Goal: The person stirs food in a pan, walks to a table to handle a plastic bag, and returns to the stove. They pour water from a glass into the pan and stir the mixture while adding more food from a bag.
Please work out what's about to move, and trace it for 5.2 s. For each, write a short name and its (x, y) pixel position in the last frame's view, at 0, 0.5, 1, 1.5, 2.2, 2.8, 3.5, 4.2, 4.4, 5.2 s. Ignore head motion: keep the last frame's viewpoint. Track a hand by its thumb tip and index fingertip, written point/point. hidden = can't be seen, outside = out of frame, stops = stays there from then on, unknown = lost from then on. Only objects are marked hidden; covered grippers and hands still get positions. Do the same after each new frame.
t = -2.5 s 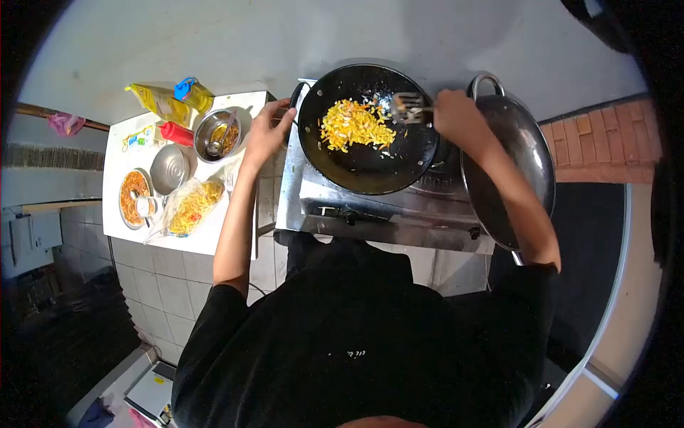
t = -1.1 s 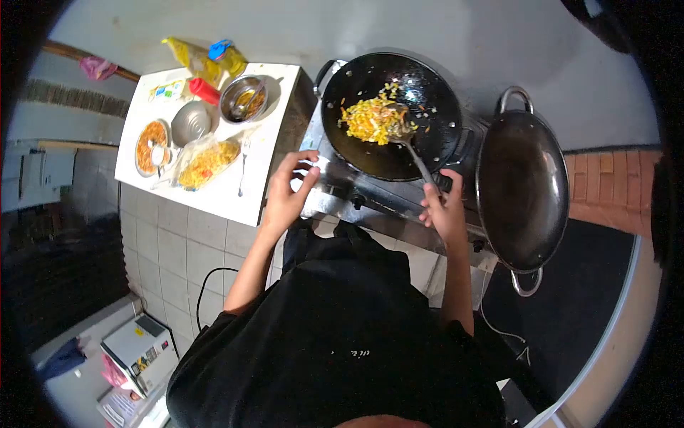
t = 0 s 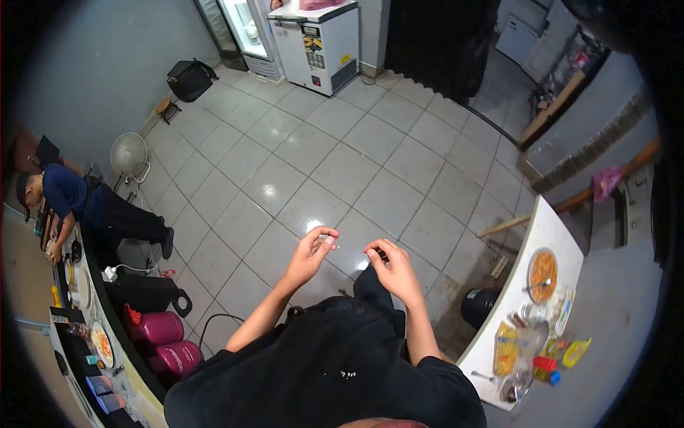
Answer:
left hand: (333, 240)/(337, 236) (325, 77)/(331, 82) (297, 18)/(299, 22) outside outside outside outside outside outside outside
right hand: (371, 251)/(369, 251) (362, 79)/(361, 82) (331, 21)/(330, 23) outside outside outside outside outside outside outside

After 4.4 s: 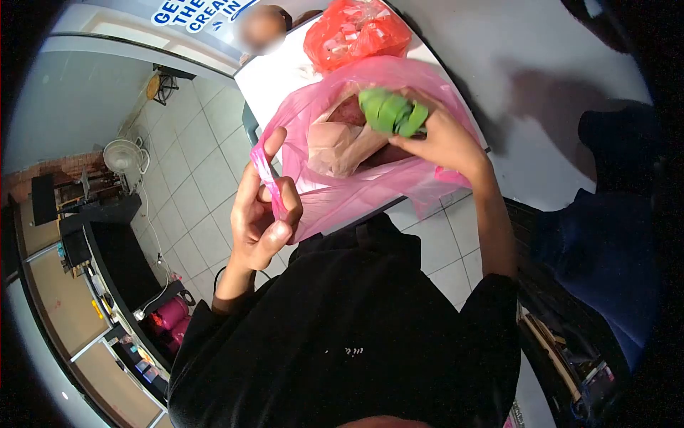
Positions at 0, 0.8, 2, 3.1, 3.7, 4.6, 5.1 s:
bunch of green onions: (393, 112) (380, 150) (380, 150) hidden hidden hidden hidden
red plastic bag: (356, 33) (341, 33) (348, 39) (330, 51) (330, 51) hidden hidden
left hand: (291, 223)/(269, 132) (233, 71)/(248, 78) (307, 22)/(307, 21) (324, 385)/(325, 384) outside outside outside
right hand: (396, 135)/(398, 91) (374, 37)/(357, 23) (374, 22)/(370, 12) (322, 384)/(322, 381) outside outside outside

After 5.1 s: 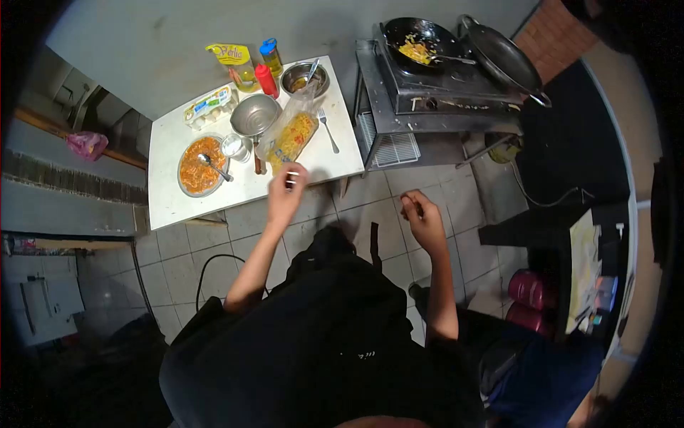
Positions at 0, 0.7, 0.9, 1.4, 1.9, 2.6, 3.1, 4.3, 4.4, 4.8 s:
clear bag of macaroni: (292, 134) (288, 137) (282, 134) (324, 68) (471, 72) (481, 54) (477, 54) (475, 55) stops
left hand: (305, 173)/(302, 173) (284, 162)/(267, 173) (283, 163)/(266, 175) (306, 86)/(271, 75) (450, 66)/(443, 60) (467, 47)/(480, 50) (462, 40)/(473, 45) (449, 33)/(467, 34) stops
right hand: (404, 199)/(401, 201) (284, 114)/(276, 114) (278, 110)/(272, 114) (324, 22)/(333, 30) (452, 16)/(459, 25) (454, 26)/(463, 28) (447, 29)/(454, 39) (452, 28)/(450, 32) stops

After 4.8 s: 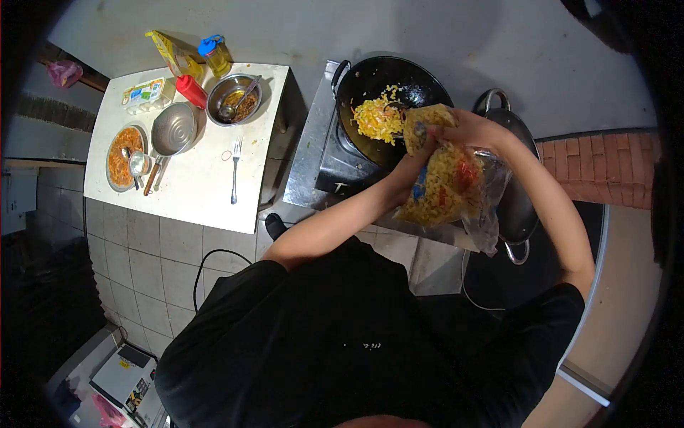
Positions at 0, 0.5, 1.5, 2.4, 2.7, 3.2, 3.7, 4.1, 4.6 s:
clear bag of macaroni: (451, 177) (450, 174) (445, 177) (436, 180) (441, 187) (328, 214) (216, 188) (204, 172) (201, 167)
left hand: (429, 133)/(453, 145) (432, 139)/(451, 149) (434, 129)/(461, 143) (439, 146)/(449, 152) (463, 189)/(465, 169) (281, 209)/(300, 200) (146, 212)/(143, 200) (141, 175)/(120, 178) (150, 161)/(128, 162)
right hand: (427, 132)/(429, 124) (434, 118)/(432, 120) (438, 120)/(440, 122) (462, 138)/(459, 143) (495, 183)/(483, 178) (346, 222)/(343, 220) (170, 195)/(168, 194) (152, 171)/(153, 171) (170, 154)/(164, 154)

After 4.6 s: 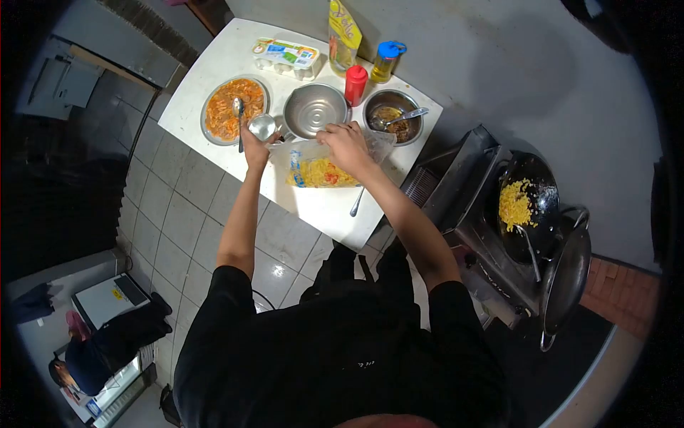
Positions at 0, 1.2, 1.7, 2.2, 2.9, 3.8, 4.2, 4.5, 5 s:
clear bag of macaroni: (325, 163) (339, 151) stops
clear drinking glass: (263, 128) (243, 132) (298, 166) (430, 240) (543, 286) (578, 239) (576, 229) (574, 224) (571, 222)
left hand: (279, 134)/(248, 120) (261, 140)/(230, 118) (315, 185)/(291, 138) (443, 271)/(457, 224) (541, 316)/(568, 268) (508, 233)/(507, 211) (495, 221)/(493, 201) (491, 221)/(488, 202) (496, 238)/(495, 219)
right hand: (331, 147)/(322, 144) (319, 171)/(318, 157) (355, 213)/(364, 184) (411, 265)/(450, 225) (520, 291)/(548, 269) (568, 250)/(585, 232) (567, 242)/(584, 223) (564, 239)/(579, 219) (563, 239)/(579, 217)

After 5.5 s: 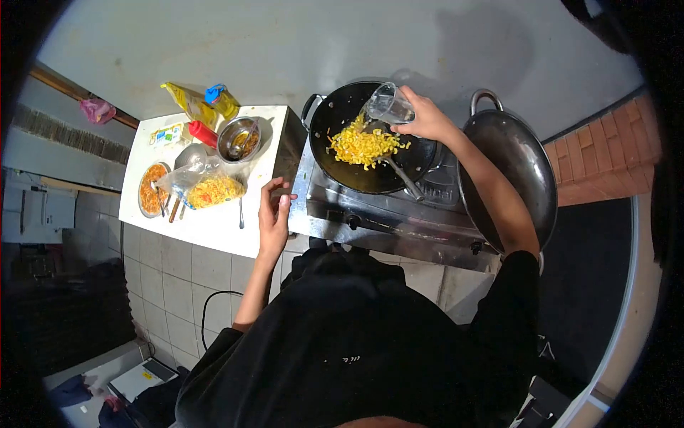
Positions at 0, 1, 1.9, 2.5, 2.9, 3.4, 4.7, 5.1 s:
metal spatula: (397, 170) (397, 170) (397, 170) (397, 170) (397, 170) hidden (396, 170) (405, 141)
clear drinking glass: (390, 106) (376, 114) (404, 121) (408, 122) (406, 101) (290, 132) (197, 215) (198, 213)
left hand: (285, 196)/(280, 180) (265, 187)/(266, 175) (281, 176)/(284, 165) (298, 193)/(298, 182) (291, 205)/(289, 193) (239, 219)/(235, 208) (208, 213)/(191, 209) (209, 213)/(191, 211)
right hand: (394, 129)/(397, 91) (384, 134)/(377, 96) (417, 138)/(408, 106) (424, 137)/(407, 107) (408, 127)/(405, 90) (282, 167)/(284, 119) (398, 175)/(416, 180) (404, 151)/(413, 153)

